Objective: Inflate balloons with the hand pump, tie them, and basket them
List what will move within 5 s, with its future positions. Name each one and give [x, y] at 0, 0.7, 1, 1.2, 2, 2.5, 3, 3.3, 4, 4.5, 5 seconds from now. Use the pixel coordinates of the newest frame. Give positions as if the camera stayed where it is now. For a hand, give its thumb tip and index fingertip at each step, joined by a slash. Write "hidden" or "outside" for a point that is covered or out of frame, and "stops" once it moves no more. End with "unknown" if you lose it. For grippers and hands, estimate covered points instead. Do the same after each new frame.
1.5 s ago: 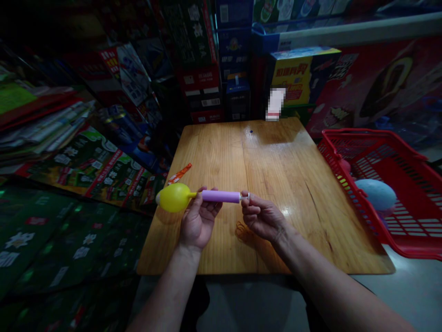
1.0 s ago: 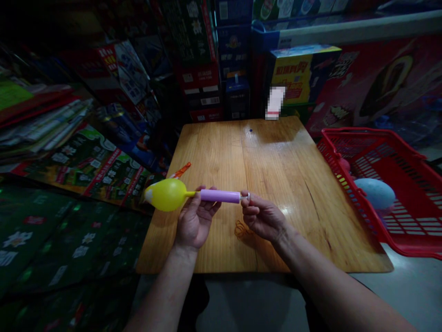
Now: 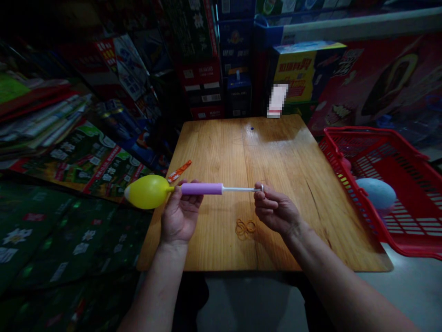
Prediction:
yellow balloon with white print: [148, 192] [155, 191] [172, 190] [151, 191] [161, 194] [150, 190] [167, 191] [171, 190] [175, 189] [157, 193] [151, 192]
purple hand pump: [202, 189] [210, 189] [220, 194] [201, 188] [217, 194] [202, 189] [215, 192] [219, 195] [219, 195] [215, 195] [203, 189]
left hand: [184, 189]/[190, 183] [190, 189]/[194, 183] [199, 190]/[204, 185] [184, 187]/[190, 182] [193, 190]/[198, 184] [185, 189]/[190, 183] [192, 189]/[197, 184] [197, 191]/[202, 185] [198, 191]/[203, 186] [192, 191]/[196, 185] [186, 188]/[191, 183]
right hand: [259, 193]/[255, 189] [259, 192]/[256, 188] [251, 197]/[245, 193] [259, 191]/[256, 187] [252, 196]/[248, 191] [258, 193]/[254, 189] [254, 193]/[250, 190] [249, 199]/[245, 194] [246, 199]/[242, 194] [252, 197]/[247, 191] [256, 191]/[254, 188]

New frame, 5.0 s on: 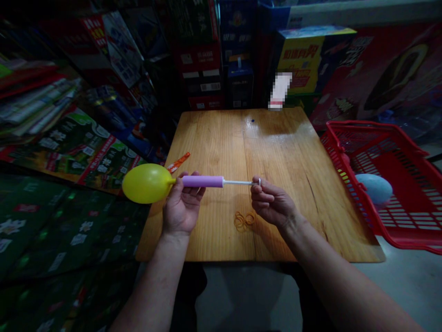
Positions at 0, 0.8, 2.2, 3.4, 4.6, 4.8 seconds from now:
yellow balloon with white print: [147, 184] [164, 185] [165, 181] [164, 181] [166, 182] [156, 180]
purple hand pump: [202, 182] [219, 188] [217, 186] [218, 185] [218, 186] [212, 183]
left hand: [184, 181]/[189, 175] [198, 184]/[202, 178] [196, 182]/[200, 177] [199, 182]/[201, 176] [198, 183]/[202, 178] [189, 180]/[194, 175]
right hand: [257, 184]/[255, 181] [249, 191]/[245, 186] [247, 186]/[243, 184] [248, 186]/[244, 184] [246, 189]/[242, 185] [254, 184]/[251, 181]

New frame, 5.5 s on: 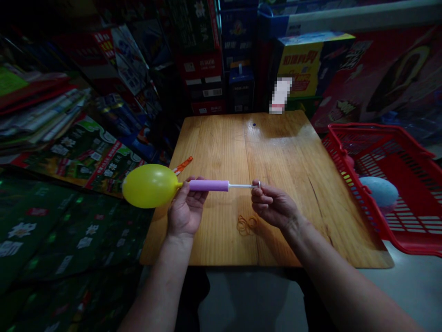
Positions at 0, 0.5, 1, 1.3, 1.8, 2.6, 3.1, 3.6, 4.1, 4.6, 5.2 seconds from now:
yellow balloon with white print: [150, 186] [169, 181] [178, 179] [161, 189] [166, 183] [156, 175] [160, 178] [174, 183] [179, 291] outside hidden
purple hand pump: [209, 185] [219, 190] [220, 191] [224, 192] [227, 195] [226, 189] stops
left hand: [188, 183]/[193, 178] [197, 186]/[202, 181] [200, 186]/[204, 182] [204, 187]/[207, 183] [202, 187]/[207, 184] [188, 184]/[190, 182] [193, 187]/[196, 186] [206, 196]/[210, 196] [225, 310]/[231, 287] outside unknown
right hand: [258, 186]/[255, 184] [249, 192]/[246, 189] [247, 193]/[242, 191] [243, 193]/[240, 191] [237, 200]/[237, 199] [237, 198]/[236, 191] [235, 202]/[237, 187] [224, 211]/[222, 210] outside/[216, 329] outside unknown

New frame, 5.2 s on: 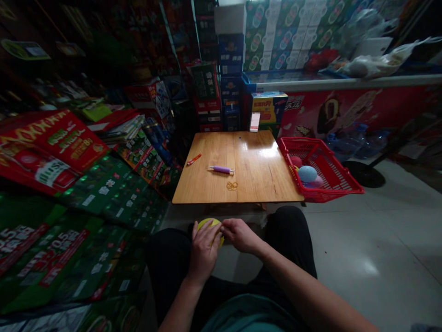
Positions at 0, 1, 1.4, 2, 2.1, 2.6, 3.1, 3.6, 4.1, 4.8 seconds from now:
yellow balloon with white print: [211, 229] [209, 229] [209, 225] [221, 220] [223, 220] [226, 228] [224, 232] [218, 222] [217, 228] [216, 226]
orange rubber band: hidden [231, 185] [232, 185] [229, 191] [224, 195] [225, 202] [222, 204] [213, 201] [219, 207] [212, 204]
left hand: [221, 236]/[224, 226] [208, 215]/[209, 216] [208, 210]/[209, 212] [217, 202]/[218, 204] [218, 202]/[219, 203] [222, 208]/[223, 207] [220, 209]/[221, 208] [211, 202]/[209, 199] [218, 209]/[219, 208] [209, 206]/[208, 204]
right hand: [221, 229]/[220, 237] [233, 187]/[233, 188] [234, 185]/[235, 187] [226, 189]/[231, 193] [224, 194]/[228, 198] [222, 202]/[228, 207] [223, 197]/[227, 204] [216, 203]/[217, 203] [217, 204]/[221, 206] [220, 206]/[223, 206]

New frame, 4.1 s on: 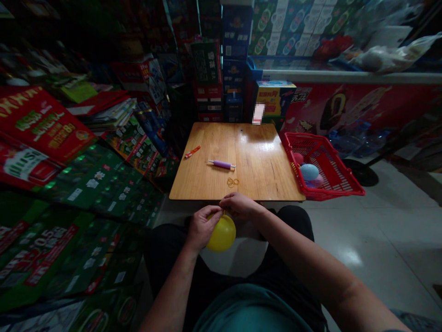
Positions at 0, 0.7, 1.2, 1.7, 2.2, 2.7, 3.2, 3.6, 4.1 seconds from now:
yellow balloon with white print: [221, 232] [219, 231] [220, 231] [218, 233] [217, 238] [217, 229] [218, 232] [218, 236] [224, 242]
left hand: [222, 213]/[223, 211] [211, 208]/[210, 206] [222, 213]/[223, 209] [221, 212]/[218, 207] [220, 211]/[220, 209] [214, 210]/[213, 206] [222, 214]/[220, 209] stops

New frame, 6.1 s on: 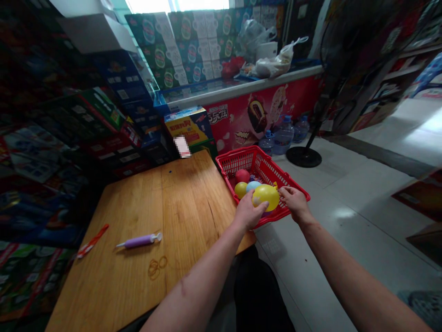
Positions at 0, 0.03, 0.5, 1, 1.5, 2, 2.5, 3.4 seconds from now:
yellow balloon with white print: [266, 197] [266, 199] [260, 205] [256, 204] [252, 204] stops
uninflated orange balloon: [93, 242] [93, 242] [93, 242] [93, 242] [93, 242] [93, 242] [84, 247] [126, 242]
left hand: [268, 204]/[256, 190] [268, 204]/[256, 190] [265, 210]/[256, 198] [223, 250]/[219, 231] [131, 278]/[135, 262] [71, 260]/[71, 255] [76, 251]/[74, 245] [95, 255]/[101, 253]

